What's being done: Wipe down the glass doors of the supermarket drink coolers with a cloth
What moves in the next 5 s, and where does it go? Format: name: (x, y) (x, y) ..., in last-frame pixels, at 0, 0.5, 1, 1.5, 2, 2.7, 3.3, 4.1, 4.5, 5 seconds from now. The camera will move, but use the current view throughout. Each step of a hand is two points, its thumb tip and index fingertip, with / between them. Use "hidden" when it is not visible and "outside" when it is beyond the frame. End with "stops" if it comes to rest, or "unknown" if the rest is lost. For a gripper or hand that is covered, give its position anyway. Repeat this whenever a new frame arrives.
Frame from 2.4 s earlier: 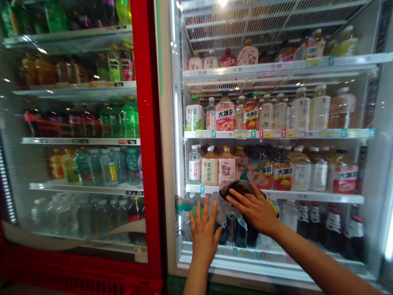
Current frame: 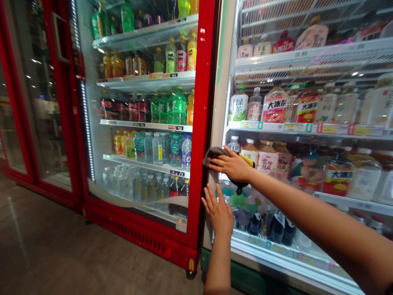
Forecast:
gray and yellow cleaning cloth: (226, 161) (230, 169) (255, 167) (288, 166) (314, 167) (299, 193) (372, 205) (330, 197) (349, 221) (381, 221)
left hand: (225, 203)/(217, 185) (222, 205)/(211, 191) (229, 202)/(222, 188) (251, 203)/(240, 187) (268, 208)/(256, 187) (280, 208)/(272, 187) (290, 214)/(302, 194) (299, 216)/(301, 194) (308, 222)/(311, 198) (320, 230)/(328, 205)
right hand: (220, 171)/(209, 169) (225, 178)/(213, 174) (246, 176)/(234, 168) (278, 176)/(265, 167) (305, 178)/(291, 166) (296, 197)/(284, 183) (348, 208)/(362, 192) (324, 206)/(310, 188) (342, 226)/(326, 209) (372, 229)/(359, 207)

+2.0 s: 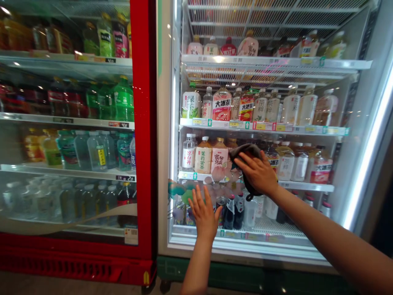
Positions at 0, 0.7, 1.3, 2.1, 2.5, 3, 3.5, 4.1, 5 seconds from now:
gray and yellow cleaning cloth: (249, 162) (241, 186) (286, 188) (262, 186) (275, 203) (293, 199) (319, 200) (338, 189) (360, 206)
left hand: (218, 204)/(205, 186) (229, 202)/(219, 184) (236, 206)/(242, 187) (242, 207)/(241, 187) (248, 210)/(249, 189) (257, 214)/(260, 193) (265, 216)/(271, 195) (266, 215)/(274, 197) (269, 218)/(281, 201)
right hand: (244, 172)/(233, 163) (239, 190)/(230, 179) (273, 192)/(280, 179) (258, 194)/(249, 181) (271, 208)/(260, 197) (289, 205)/(281, 190) (312, 204)/(309, 189) (327, 194)/(327, 179) (352, 201)/(367, 192)

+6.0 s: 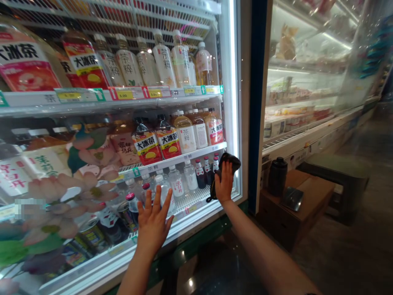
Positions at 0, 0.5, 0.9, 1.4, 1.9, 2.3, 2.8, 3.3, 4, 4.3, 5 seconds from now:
gray and yellow cleaning cloth: (225, 170) (224, 173) (213, 175) (202, 182) (191, 191) (158, 211) (145, 221) (148, 206) (110, 233) (85, 215) (35, 259)
left hand: (173, 214)/(171, 192) (174, 216)/(171, 193) (170, 217)/(168, 195) (150, 226)/(142, 203) (137, 235)/(126, 211) (125, 242)/(114, 218) (112, 252)/(91, 228) (99, 263)/(80, 236) (69, 282)/(28, 261) (59, 288)/(14, 268) outside
right hand: (217, 176)/(223, 163) (216, 178)/(221, 164) (209, 182)/(203, 170) (197, 191)/(188, 184) (189, 200)/(174, 197) (158, 222)/(134, 225) (142, 234)/(116, 237) (141, 220)/(121, 213) (105, 249)/(69, 258) (77, 232)/(46, 226) (24, 284)/outside

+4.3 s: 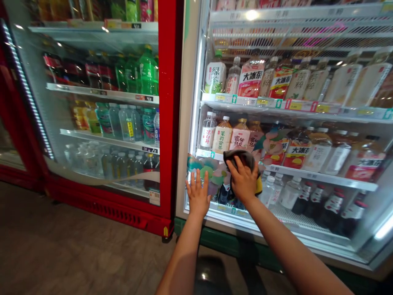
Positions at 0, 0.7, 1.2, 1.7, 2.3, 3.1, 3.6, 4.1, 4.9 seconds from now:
gray and yellow cleaning cloth: (243, 167) (216, 174) (205, 178) (197, 174) (195, 186) (199, 176) (210, 184) (217, 186) (230, 205)
left hand: (209, 195)/(206, 173) (200, 194)/(191, 174) (190, 198)/(181, 178) (186, 198)/(177, 179) (179, 203)/(172, 185) (176, 213)/(173, 194) (183, 212)/(180, 193) (189, 208)/(185, 189) (204, 202)/(201, 184)
right hand: (233, 174)/(227, 162) (208, 183)/(199, 173) (198, 186)/(189, 177) (189, 182)/(181, 175) (186, 196)/(175, 193) (192, 186)/(180, 178) (205, 193)/(194, 183) (212, 195)/(202, 183) (227, 211)/(214, 204)

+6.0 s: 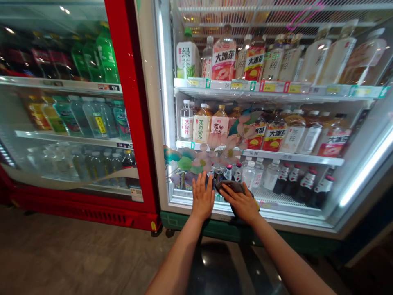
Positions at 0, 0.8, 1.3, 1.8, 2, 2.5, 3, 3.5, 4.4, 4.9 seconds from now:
gray and yellow cleaning cloth: (236, 191) (260, 195) (270, 195) (287, 199) (272, 193) (298, 207) (308, 207) (302, 200) (322, 197) (338, 191)
left hand: (212, 190)/(211, 175) (226, 191)/(228, 176) (231, 192)/(236, 178) (243, 196)/(251, 182) (246, 196)/(256, 184) (248, 199)/(257, 183) (250, 199)/(262, 184) (248, 198)/(261, 184) stops
right hand: (234, 198)/(220, 191) (254, 202)/(247, 190) (261, 201)/(256, 189) (277, 203)/(275, 189) (267, 202)/(259, 189) (302, 203)/(325, 202) (303, 204)/(316, 193) (293, 202)/(298, 187) (317, 194)/(335, 184) (337, 187)/(359, 180)

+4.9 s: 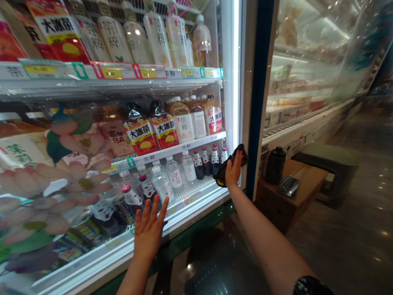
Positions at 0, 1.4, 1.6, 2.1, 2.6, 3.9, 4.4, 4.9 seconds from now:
gray and yellow cleaning cloth: (232, 166) (234, 195) (236, 196) (225, 199) (211, 209) (188, 232) (172, 241) (154, 255)
left hand: (166, 219)/(166, 203) (166, 219)/(166, 204) (167, 219)/(167, 204) (167, 220)/(167, 204) (166, 221)/(168, 204) (110, 285)/(108, 257) (108, 288)/(104, 260) outside/(100, 266)
right hand: (230, 162)/(238, 151) (234, 184)/(239, 182) (235, 183)/(240, 182) (228, 188)/(234, 185) (199, 199)/(204, 195) (186, 243)/(179, 230) (173, 253)/(160, 246) (153, 269)/(138, 265)

